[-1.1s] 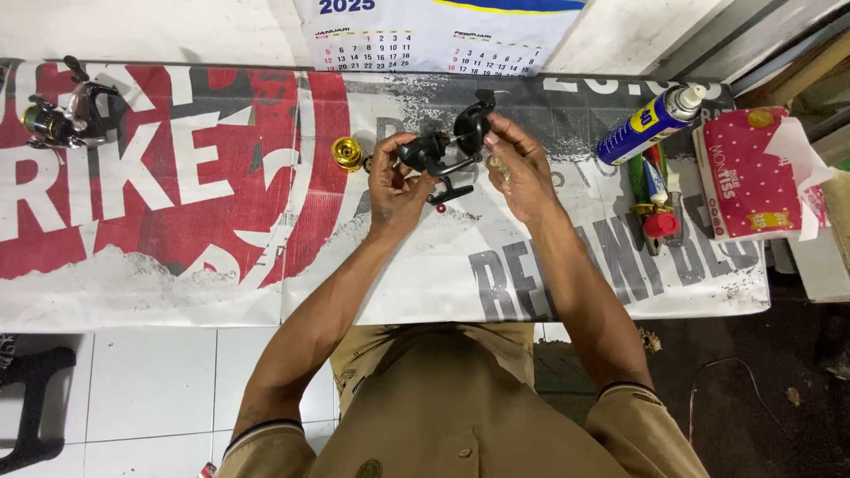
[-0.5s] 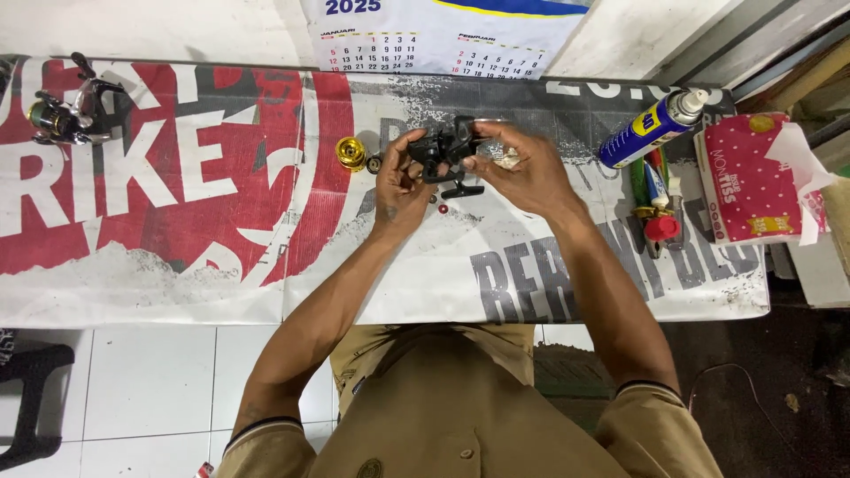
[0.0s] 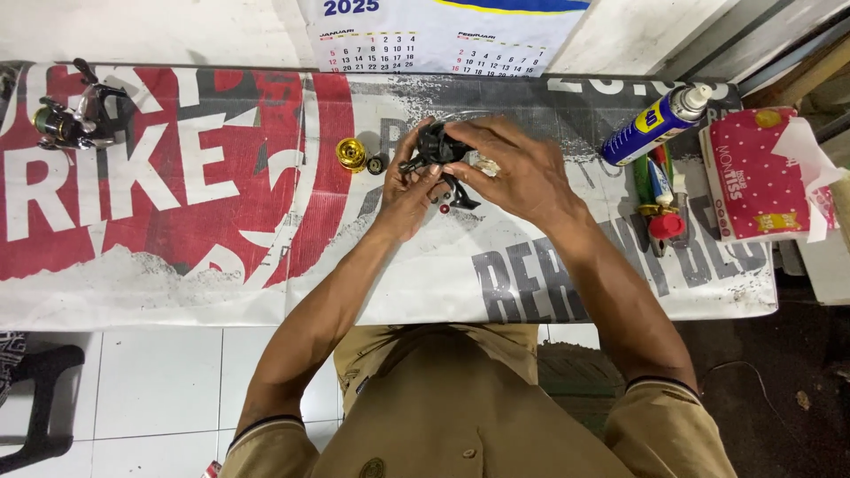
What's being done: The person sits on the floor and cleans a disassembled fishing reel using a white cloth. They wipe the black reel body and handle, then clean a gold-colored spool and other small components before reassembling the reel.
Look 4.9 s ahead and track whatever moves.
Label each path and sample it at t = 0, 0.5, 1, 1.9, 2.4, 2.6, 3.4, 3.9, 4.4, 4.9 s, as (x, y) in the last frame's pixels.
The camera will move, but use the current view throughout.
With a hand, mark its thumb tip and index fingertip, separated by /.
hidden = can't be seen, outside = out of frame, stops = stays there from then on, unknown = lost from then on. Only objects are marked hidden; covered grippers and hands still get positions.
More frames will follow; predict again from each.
black fishing reel body with handle: (436, 153) (432, 153) (436, 149) (404, 152) (385, 158) (380, 163) (392, 168) (386, 160) (393, 169) (382, 167)
small crumpled white cloth: (487, 166) (481, 169) (479, 160) (457, 182) (434, 159) (422, 175) (430, 201) hidden hidden hidden
left hand: (436, 162)/(426, 120) (433, 168)/(421, 122) (432, 165)/(421, 118) (383, 145)/(404, 136) (362, 154)/(384, 145) (355, 156)/(394, 141) (375, 168)/(389, 143) (362, 161)/(394, 156) (378, 160)/(392, 136) (355, 151)/(388, 152)
right hand: (457, 165)/(454, 132) (446, 165)/(444, 131) (441, 157)/(461, 129) (458, 169)/(448, 152) (434, 170)/(429, 140) (415, 172)/(415, 162) (413, 193)/(407, 184) (406, 232)/(405, 196) (405, 229)/(408, 200) (403, 226)/(401, 200)

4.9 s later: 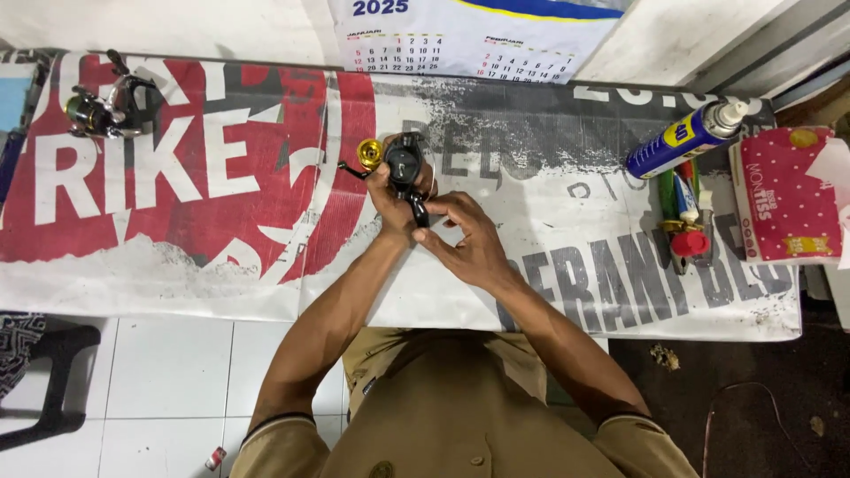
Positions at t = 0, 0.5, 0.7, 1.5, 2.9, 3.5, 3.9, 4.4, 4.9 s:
black fishing reel body with handle: (404, 169) (356, 141) (333, 138) (349, 189) (452, 162) stops
small crumpled white cloth: hidden (538, 190) hidden hidden (497, 181) (496, 181) hidden hidden hidden
left hand: (378, 151)/(411, 154) (322, 142)/(374, 133) (295, 134)/(351, 126) (312, 178)/(353, 179) (398, 132)/(469, 147) (407, 134)/(464, 153) (454, 146)/(475, 160) (456, 152)/(456, 131) (445, 151)/(474, 143)
right hand: (422, 230)/(421, 203) (507, 186)/(507, 169) (493, 205)/(484, 191) (473, 162)/(474, 140) (474, 175)/(481, 151) (466, 180)/(479, 158) (456, 184)/(480, 136) (452, 184)/(480, 140) (459, 182)/(476, 141)

